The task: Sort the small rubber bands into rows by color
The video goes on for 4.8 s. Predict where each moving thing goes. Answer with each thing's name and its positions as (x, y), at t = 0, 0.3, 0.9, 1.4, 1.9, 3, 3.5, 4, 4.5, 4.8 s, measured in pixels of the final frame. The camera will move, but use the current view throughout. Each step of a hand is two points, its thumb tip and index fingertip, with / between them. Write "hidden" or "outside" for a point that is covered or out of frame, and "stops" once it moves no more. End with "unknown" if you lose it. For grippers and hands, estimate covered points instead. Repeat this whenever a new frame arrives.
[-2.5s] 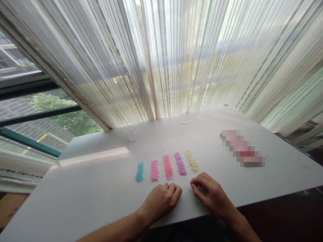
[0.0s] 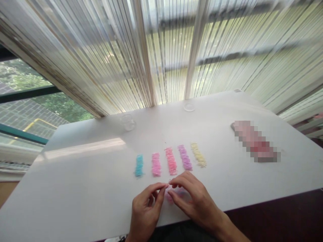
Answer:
coral rubber band: (168, 186) (166, 189) (166, 189) (168, 175) (167, 172) (170, 166) hidden hidden hidden hidden
teal rubber band: hidden hidden hidden hidden hidden hidden hidden hidden (165, 189) (144, 178)
left hand: (164, 190)/(165, 187) (163, 192)/(164, 187) (161, 193)/(163, 193) (166, 176)/(167, 176) (165, 174)/(165, 174) (167, 167)/(169, 165) (162, 195)/(162, 191) (162, 194)/(164, 192) (162, 194)/(163, 190) (144, 182)/(143, 180)
right hand: (171, 191)/(168, 189) (170, 192)/(167, 193) (171, 194)/(169, 194) (189, 186)/(186, 187) (189, 186)/(185, 188) (188, 185)/(185, 188) (185, 190)/(180, 189) (178, 192)/(173, 189) (171, 189)/(167, 190) (173, 189)/(169, 191)

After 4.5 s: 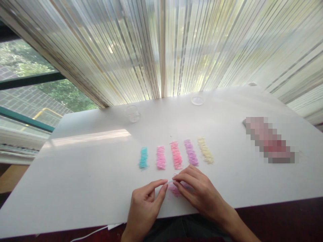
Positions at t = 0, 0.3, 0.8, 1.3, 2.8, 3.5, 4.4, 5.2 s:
teal rubber band: (169, 182) (148, 170) (142, 167) hidden hidden hidden hidden hidden
pink rubber band: hidden hidden hidden (172, 180) (158, 164) hidden hidden hidden
yellow rubber band: hidden hidden hidden hidden hidden hidden (172, 186) (198, 173)
left hand: (167, 186)/(167, 182) (149, 173)/(147, 171) (137, 167)/(133, 162) (169, 184)/(171, 180) (156, 166)/(155, 163) (157, 179)/(157, 173) (168, 187)/(167, 189) (174, 180)/(174, 177)
right hand: (176, 182)/(172, 183) (178, 182)/(174, 184) (183, 178)/(179, 180) (180, 181)/(177, 182) (192, 180)/(188, 182) (192, 180)/(188, 182) (178, 190)/(174, 190) (204, 176)/(200, 175)

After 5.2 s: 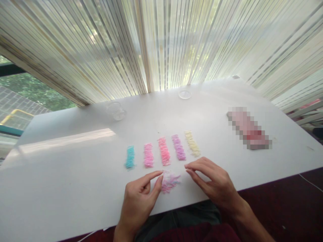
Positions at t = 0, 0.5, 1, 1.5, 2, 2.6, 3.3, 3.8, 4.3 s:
yellow rubber band: (184, 167) (196, 147) hidden hidden hidden hidden hidden hidden hidden
yellow rubber band: hidden hidden hidden (164, 179) (177, 174) (198, 151) hidden hidden hidden
purple rubber band: hidden hidden hidden hidden (194, 166) (212, 163) (185, 173) (179, 165) (183, 162)
left hand: (161, 178)/(162, 174) (162, 182)/(161, 181) (157, 186)/(157, 182) (159, 183)/(159, 180) (174, 175)/(174, 176) (192, 153)/(191, 152) (178, 177)/(181, 175) (172, 168)/(175, 166) (174, 164)/(174, 164)
right hand: (190, 170)/(186, 169) (201, 152)/(197, 148) (173, 182)/(170, 176) (170, 181)/(166, 181) (198, 169)/(196, 169) (216, 163)/(214, 164) (191, 173)/(187, 172) (192, 167)/(189, 166) (190, 169)/(185, 167)

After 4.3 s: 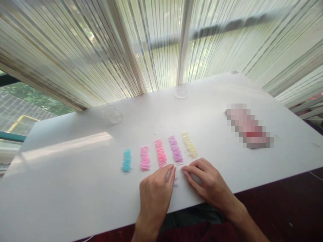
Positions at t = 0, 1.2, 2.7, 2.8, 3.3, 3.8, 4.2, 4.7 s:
purple rubber band: hidden hidden hidden (167, 178) (180, 166) (180, 167) hidden hidden
left hand: (170, 167)/(171, 166) (155, 186)/(157, 182) (158, 179)/(159, 179) (159, 180)/(160, 180) (152, 189)/(151, 181) (153, 192)/(153, 185) (158, 195)/(156, 183) (164, 189)/(162, 180)
right hand: (187, 172)/(181, 170) (178, 177)/(176, 180) (172, 180)/(168, 177) (171, 179)/(167, 180) (188, 168)/(183, 168) (186, 171)/(183, 172) (184, 174)/(178, 172) (176, 177)/(174, 180)

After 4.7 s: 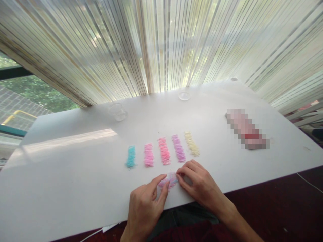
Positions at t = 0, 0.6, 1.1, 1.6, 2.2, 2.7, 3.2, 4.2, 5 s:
pink rubber band: hidden (172, 177) (148, 166) (147, 165) (146, 163) (146, 162) hidden hidden hidden
left hand: (169, 184)/(166, 176) (170, 179)/(171, 176) (146, 167)/(145, 169) (144, 167)/(143, 168) (144, 164)/(143, 165) (144, 162)/(142, 163) (177, 168)/(179, 167) (160, 185)/(161, 179) (161, 189)/(162, 189)
right hand: (179, 174)/(177, 177) (180, 175)/(177, 179) (184, 171)/(179, 171) (184, 170)/(179, 171) (184, 170)/(178, 172) (184, 170)/(179, 171) (193, 164)/(190, 165) (179, 182)/(177, 185) (173, 186)/(171, 187)

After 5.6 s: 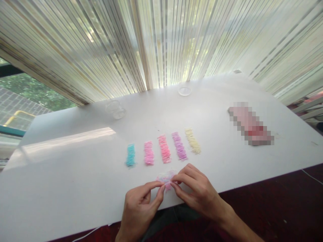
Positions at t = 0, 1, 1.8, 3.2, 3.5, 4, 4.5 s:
pink rubber band: (166, 184) (166, 174) (173, 171) (148, 166) (149, 166) hidden hidden
left hand: (163, 187)/(163, 187) (164, 177)/(164, 175) (171, 174)/(171, 173) (145, 168)/(145, 167) (144, 172)/(143, 171) (156, 184)/(155, 180) (153, 182)/(153, 181)
right hand: (174, 182)/(171, 184) (188, 168)/(184, 170) (188, 170)/(185, 170) (183, 170)/(178, 169) (183, 173)/(178, 173) (176, 182)/(173, 184) (175, 181)/(171, 182)

